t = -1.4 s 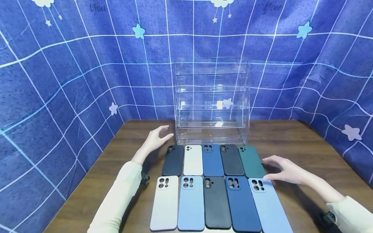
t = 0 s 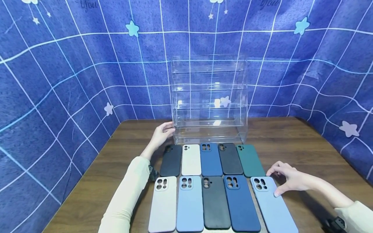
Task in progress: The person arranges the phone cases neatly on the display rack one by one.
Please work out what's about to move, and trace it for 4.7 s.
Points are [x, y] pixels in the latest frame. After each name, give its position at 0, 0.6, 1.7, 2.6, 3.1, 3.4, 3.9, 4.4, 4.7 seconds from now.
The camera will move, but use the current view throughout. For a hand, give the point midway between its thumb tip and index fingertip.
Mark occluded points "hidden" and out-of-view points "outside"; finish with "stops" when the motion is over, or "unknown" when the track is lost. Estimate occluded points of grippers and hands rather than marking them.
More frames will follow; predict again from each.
light blue phone case: [274, 205] [274, 205] [271, 183] [265, 157] [261, 133] [262, 119] [262, 97] [255, 83] [251, 72]
right hand: [268, 184] [267, 186] [265, 162] [266, 136] [266, 114] [269, 101] [271, 80] [265, 65] [261, 53]

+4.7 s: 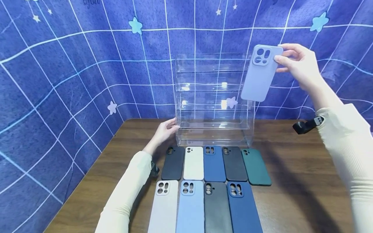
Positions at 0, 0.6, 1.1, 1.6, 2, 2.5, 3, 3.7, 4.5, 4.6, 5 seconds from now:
light blue phone case: [261, 73] [254, 55] [249, 47] [242, 42] [240, 37] [234, 44] [228, 47] stops
right hand: [272, 53] [265, 35] [260, 28] [253, 23] [251, 20] [244, 27] [234, 37] [230, 41] [239, 54] [239, 56] [238, 58]

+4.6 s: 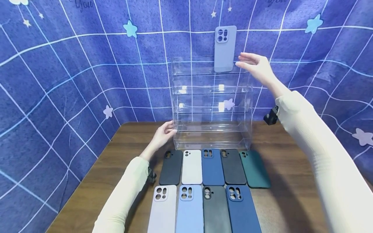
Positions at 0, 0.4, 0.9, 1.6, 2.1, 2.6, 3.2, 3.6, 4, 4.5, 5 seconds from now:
right hand: [235, 58] [234, 60] [227, 52] [228, 47] [231, 50] [228, 53] [228, 54] [236, 62] [241, 74] [243, 98] [237, 128]

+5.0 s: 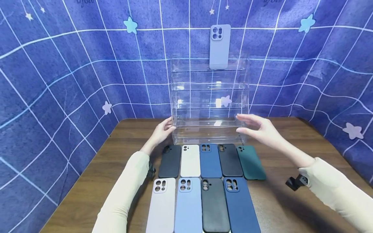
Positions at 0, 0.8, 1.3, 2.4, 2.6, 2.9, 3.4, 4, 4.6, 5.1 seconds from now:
dark blue phone case: [241, 205] [241, 205] [241, 205] [243, 209] [243, 209] [244, 209] [245, 203] [244, 194] [245, 184] [245, 169]
right hand: [234, 122] [236, 159] [235, 179] [239, 189] [239, 189] [241, 191] [240, 180] [241, 169] [245, 162] [246, 147]

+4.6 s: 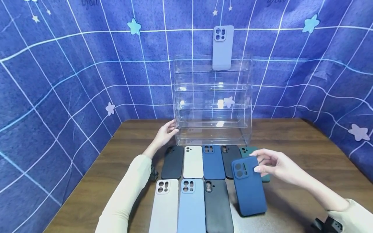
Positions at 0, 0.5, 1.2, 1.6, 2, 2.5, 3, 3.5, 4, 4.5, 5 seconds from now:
dark blue phone case: [249, 186] [248, 170] [241, 147] [240, 127] [236, 110] [230, 89] [221, 72] [213, 60] [209, 50] [207, 44] [204, 40]
right hand: [249, 163] [250, 148] [246, 125] [245, 106] [242, 89] [237, 69] [228, 53] [220, 43] [215, 35] [214, 30] [211, 26]

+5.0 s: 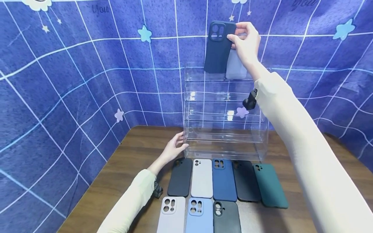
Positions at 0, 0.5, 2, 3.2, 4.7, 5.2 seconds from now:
dark blue phone case: [219, 47] [212, 52] [210, 56] stops
right hand: [227, 32] [218, 37] [220, 57] [238, 94] [233, 154] [229, 177]

